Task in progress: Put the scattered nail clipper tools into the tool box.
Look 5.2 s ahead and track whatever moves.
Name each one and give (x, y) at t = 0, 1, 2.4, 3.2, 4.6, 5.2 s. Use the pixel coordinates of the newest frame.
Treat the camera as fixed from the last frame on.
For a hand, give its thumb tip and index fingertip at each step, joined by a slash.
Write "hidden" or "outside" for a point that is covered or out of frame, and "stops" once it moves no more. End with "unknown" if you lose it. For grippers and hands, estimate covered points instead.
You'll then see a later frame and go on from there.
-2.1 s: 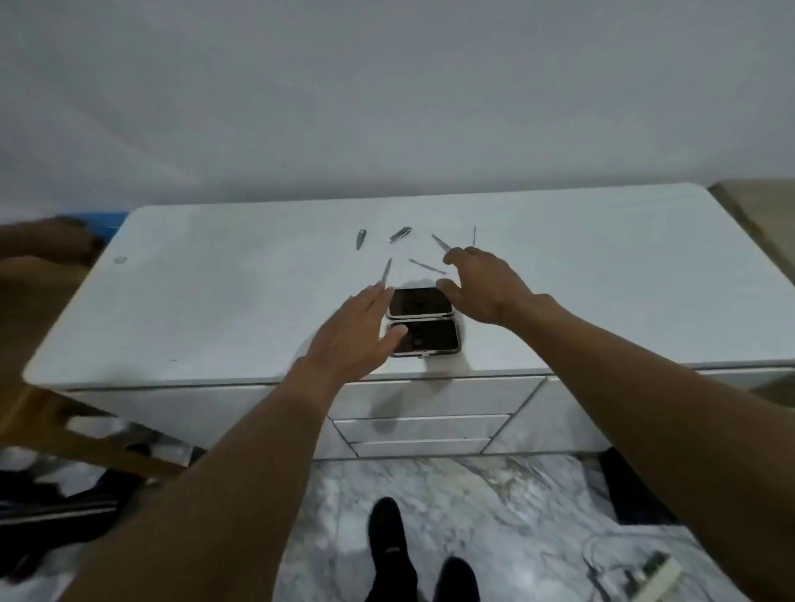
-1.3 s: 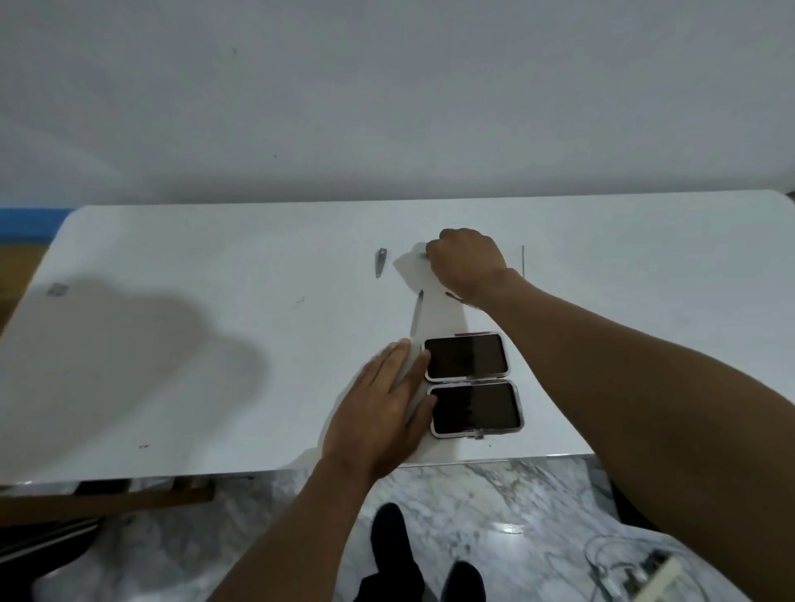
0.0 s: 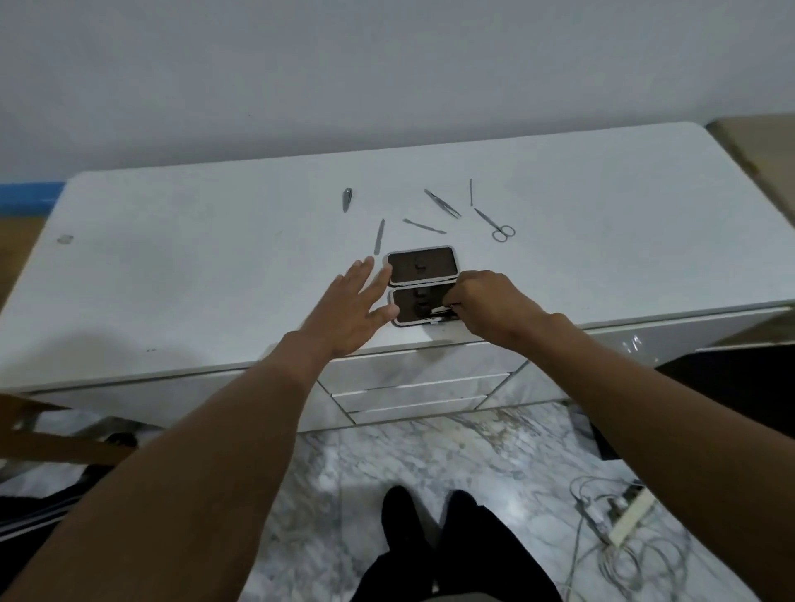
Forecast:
large silver nail clipper: (443, 310) (426, 309) stops
small silver nail clipper: (347, 199) (347, 199) (413, 239) (430, 291) (422, 292) (422, 292)
right hand: (461, 300)/(445, 304) (440, 259)/(435, 265) (426, 236)/(422, 242) (454, 283)/(447, 292) (474, 201)/(473, 201) (517, 236)/(510, 234)

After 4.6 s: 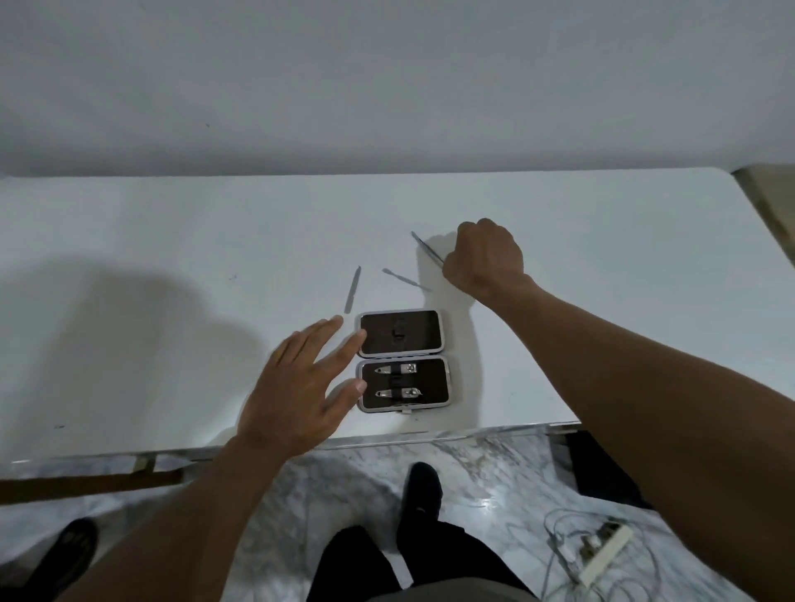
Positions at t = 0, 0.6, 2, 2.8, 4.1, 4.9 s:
small manicure scissors: (490, 290) (490, 290) (484, 315) (470, 337) (408, 383) (415, 380)
right hand: (466, 257)/(465, 257) (514, 305)/(506, 302) (504, 332)/(513, 332) (491, 343)/(491, 349) (435, 372)/(429, 374) (443, 347)/(438, 351)

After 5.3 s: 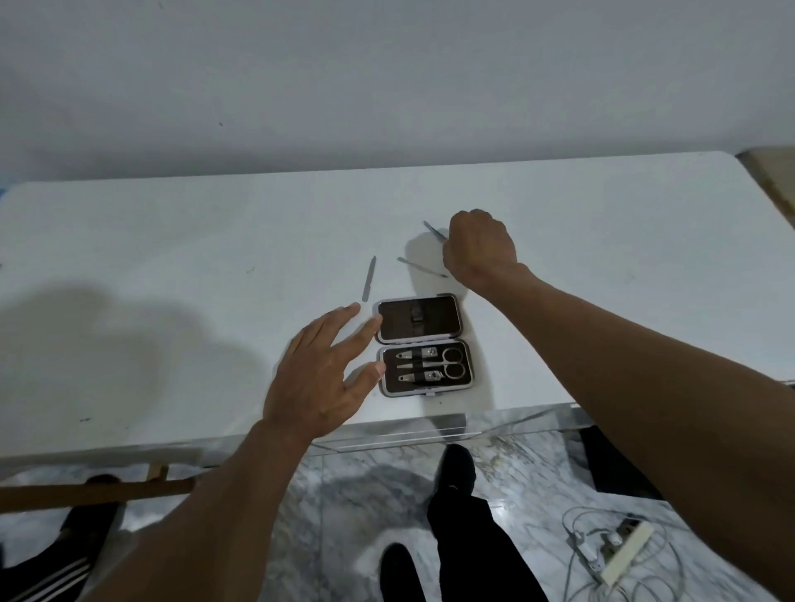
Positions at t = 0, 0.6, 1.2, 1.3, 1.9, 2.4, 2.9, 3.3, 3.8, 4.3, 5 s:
metal tweezers: (437, 233) (441, 243) (446, 309) (452, 310) (442, 309) (450, 312) (426, 316) (420, 317) (414, 318) (421, 319) (421, 319)
right hand: (463, 241)/(458, 243) (463, 256)/(456, 246) (479, 313)/(467, 310) (485, 313)/(472, 311) (482, 308)/(461, 309) (489, 306)/(470, 310) (456, 311)/(450, 316) (451, 313)/(439, 315) (443, 312)/(430, 313) (444, 286)/(441, 292) (377, 273)/(367, 271)

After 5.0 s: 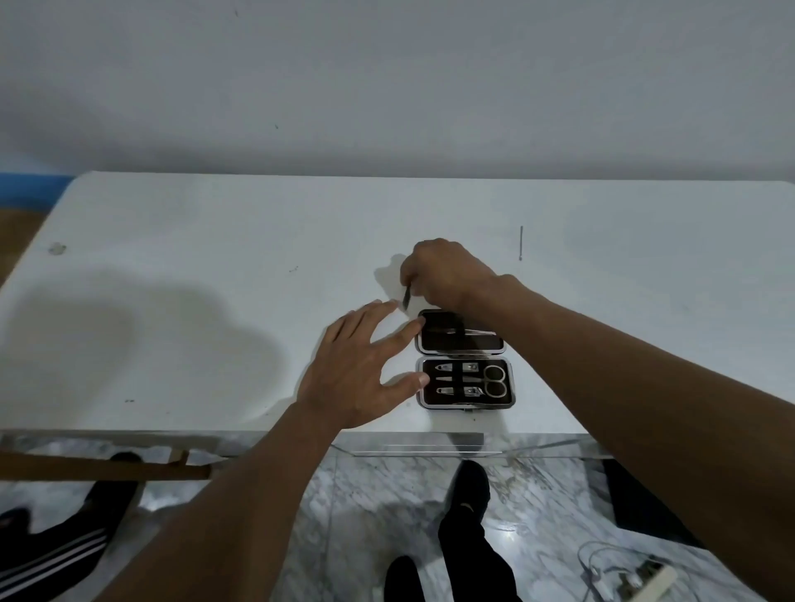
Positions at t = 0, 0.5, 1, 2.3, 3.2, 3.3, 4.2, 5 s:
flat metal nail file: (407, 294) (444, 310) (487, 328) (477, 345) (477, 343) (476, 342) (462, 342) (452, 341)
right hand: (418, 283)/(407, 280) (428, 271)/(427, 263) (501, 327)/(495, 326) (506, 339)/(482, 338) (501, 337)/(484, 340) (498, 339)/(484, 342) (495, 337)/(482, 339) (481, 337)/(469, 336)

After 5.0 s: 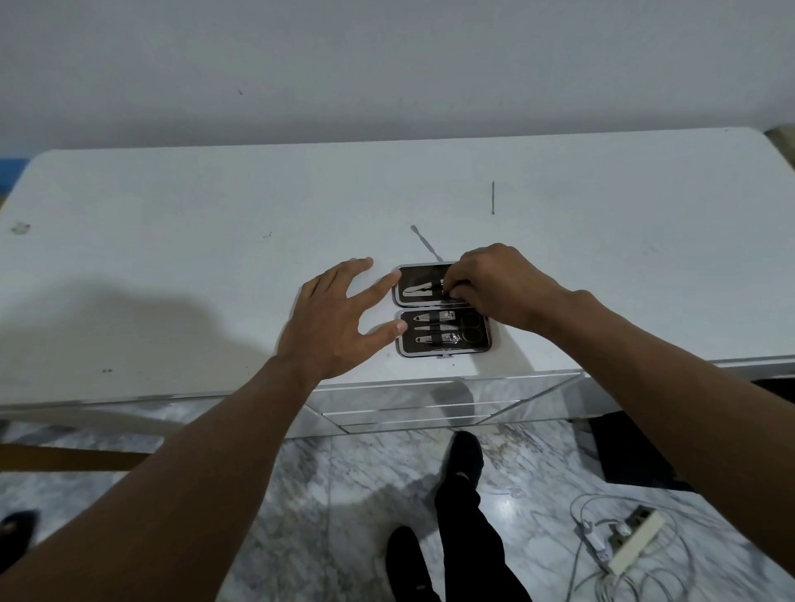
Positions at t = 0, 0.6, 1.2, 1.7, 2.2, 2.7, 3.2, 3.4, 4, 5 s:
metal cuticle pusher: (427, 243) (427, 243) (436, 221) (445, 200) (473, 253) (469, 268) (469, 268) (467, 269) (438, 271) (429, 272)
right hand: (456, 285)/(445, 287) (438, 237)/(445, 247) (432, 233)/(427, 227) (443, 205)/(430, 213) (506, 265)/(489, 258) (489, 262)/(476, 263) (504, 256)/(485, 261) (503, 256)/(486, 261) (474, 260)/(458, 268) (456, 256)/(452, 264)

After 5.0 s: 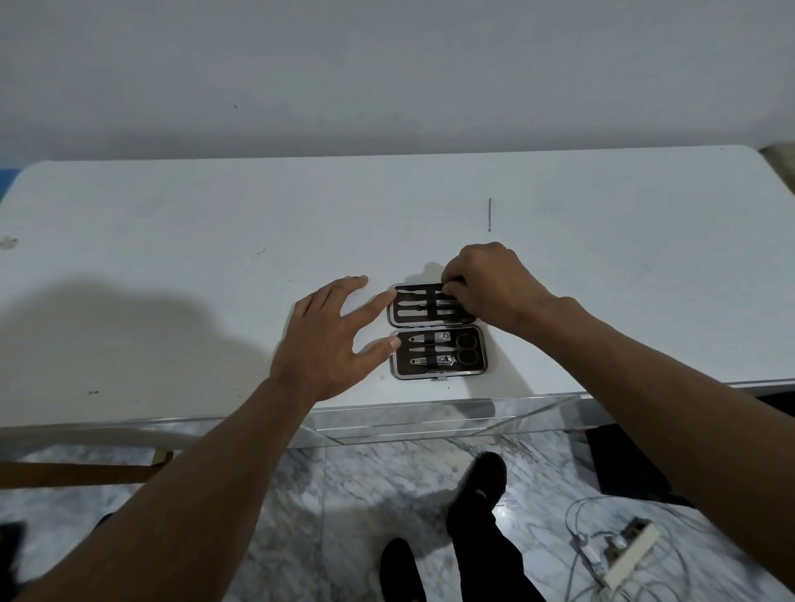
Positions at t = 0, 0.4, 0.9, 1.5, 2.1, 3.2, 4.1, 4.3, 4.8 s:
thin metal ear pick: (489, 215) (489, 215) hidden hidden (483, 257) (452, 295) (435, 299) (427, 298) (422, 299)
right hand: (452, 276)/(448, 284) (496, 235)/(495, 234) (509, 218)/(494, 214) (495, 240)/(500, 243) (504, 264)/(490, 268) (486, 285)/(467, 290) (467, 284)/(449, 289) (460, 285)/(440, 290) (452, 285)/(435, 287)

